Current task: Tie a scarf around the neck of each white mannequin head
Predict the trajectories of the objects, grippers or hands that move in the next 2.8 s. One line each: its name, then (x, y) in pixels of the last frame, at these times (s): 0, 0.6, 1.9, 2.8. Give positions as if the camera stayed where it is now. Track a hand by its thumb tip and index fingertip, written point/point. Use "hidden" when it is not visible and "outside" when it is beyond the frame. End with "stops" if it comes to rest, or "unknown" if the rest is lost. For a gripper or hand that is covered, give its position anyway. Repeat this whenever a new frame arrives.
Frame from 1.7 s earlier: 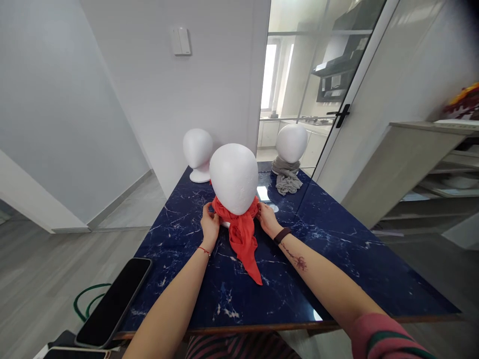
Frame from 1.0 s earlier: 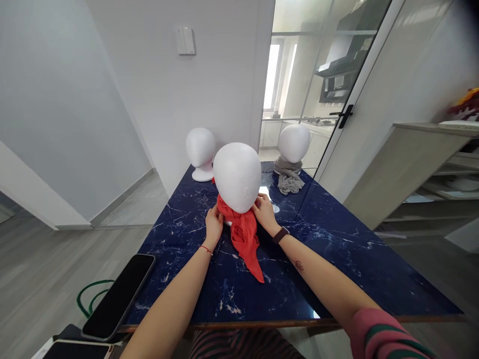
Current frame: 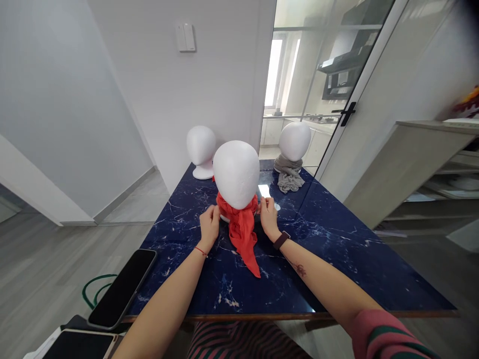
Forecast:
white foam mannequin head: (236, 176) (236, 176) (283, 169) (326, 158)
coral red scarf: (242, 225) (242, 226) (270, 217) (317, 199)
left hand: (220, 209)/(222, 215) (242, 256)/(237, 272) (257, 201)/(257, 192) (305, 195)/(304, 183)
right hand: (263, 198)/(260, 202) (256, 203)/(257, 205) (273, 212)/(279, 195) (322, 196)/(324, 187)

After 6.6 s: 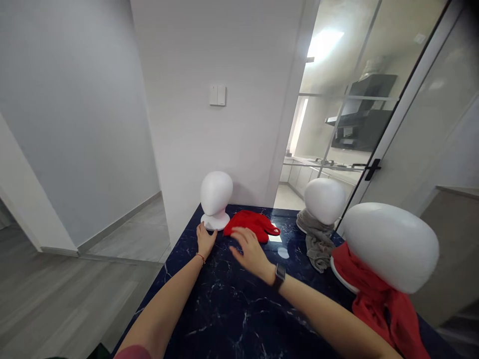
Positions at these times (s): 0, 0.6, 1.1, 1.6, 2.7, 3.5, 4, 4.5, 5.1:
white foam mannequin head: (216, 196) (216, 197) hidden hidden (256, 271) (251, 271) stops
bright red scarf: (252, 223) (245, 224) (268, 265) outside (318, 306) outside outside outside outside
left hand: (215, 230)/(205, 222) (222, 217)/(211, 212) unknown
right hand: (234, 252)/(230, 240) (241, 234)/(246, 227) (270, 277)/(271, 275) outside (339, 311)/(318, 294) outside (311, 324)/(304, 305) (355, 303)/(358, 282) (363, 320)/(360, 326)

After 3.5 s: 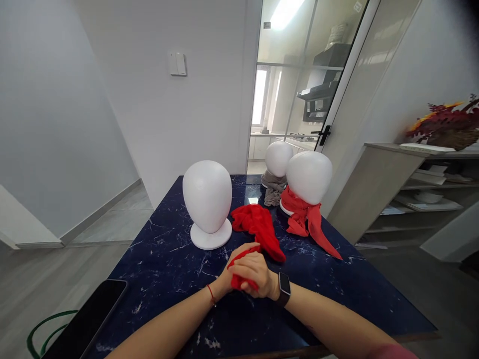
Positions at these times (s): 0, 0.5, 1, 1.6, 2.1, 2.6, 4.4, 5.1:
bright red scarf: (257, 231) (241, 242) (252, 248) (262, 244) (259, 261) (242, 246) (238, 199) (201, 138)
left hand: (254, 260)/(251, 249) (231, 243)/(236, 236) (237, 254)/(241, 248) (252, 273)/(262, 251) unknown
right hand: (244, 288)/(228, 271) (254, 231)/(251, 223) (278, 211)/(282, 200) (276, 214)/(274, 218) (259, 250)/(256, 257) (247, 252)/(239, 246) (297, 147)/(297, 165) (229, 125)/(229, 126)

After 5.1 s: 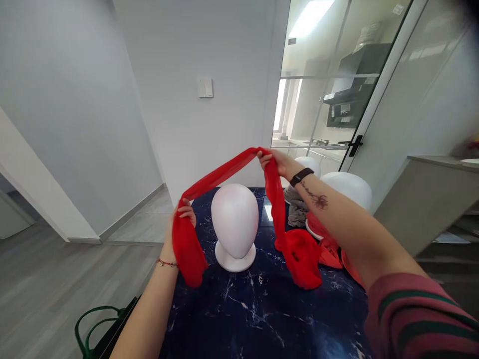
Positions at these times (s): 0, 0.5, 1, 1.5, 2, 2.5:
bright red scarf: (234, 167) (262, 243) (262, 239) (281, 255) (272, 267) (272, 263)
left hand: (183, 208)/(183, 201) (191, 233)/(191, 225) (174, 215)/(174, 205) (178, 247)/(184, 235) (226, 286)/(221, 279) (223, 284)/(217, 272)
right hand: (259, 150)/(259, 151) (246, 206)/(247, 207) unknown

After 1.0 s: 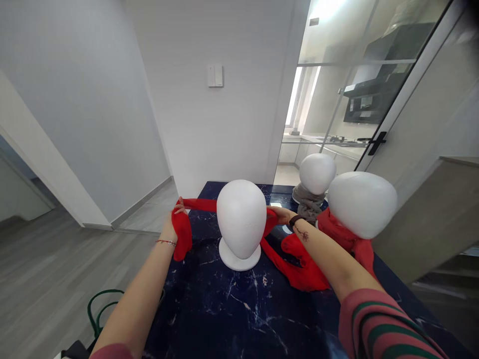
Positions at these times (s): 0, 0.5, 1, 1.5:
bright red scarf: (269, 239) (288, 258) (279, 270) (279, 266)
left hand: (179, 209)/(179, 200) (181, 242)/(188, 230) (229, 285)/(224, 277) (226, 282)/(220, 269)

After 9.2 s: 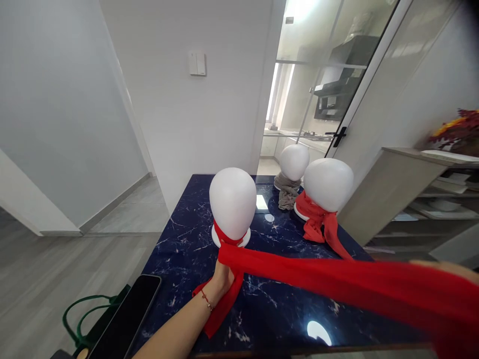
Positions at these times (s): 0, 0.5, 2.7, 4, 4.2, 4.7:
bright red scarf: (251, 262) (219, 220) (231, 269) (230, 258) stops
left hand: (232, 245)/(237, 239) (227, 239)/(239, 242) (230, 286)/(233, 301) (197, 258)/(198, 253) (198, 266)/(196, 258) (219, 256)/(219, 249)

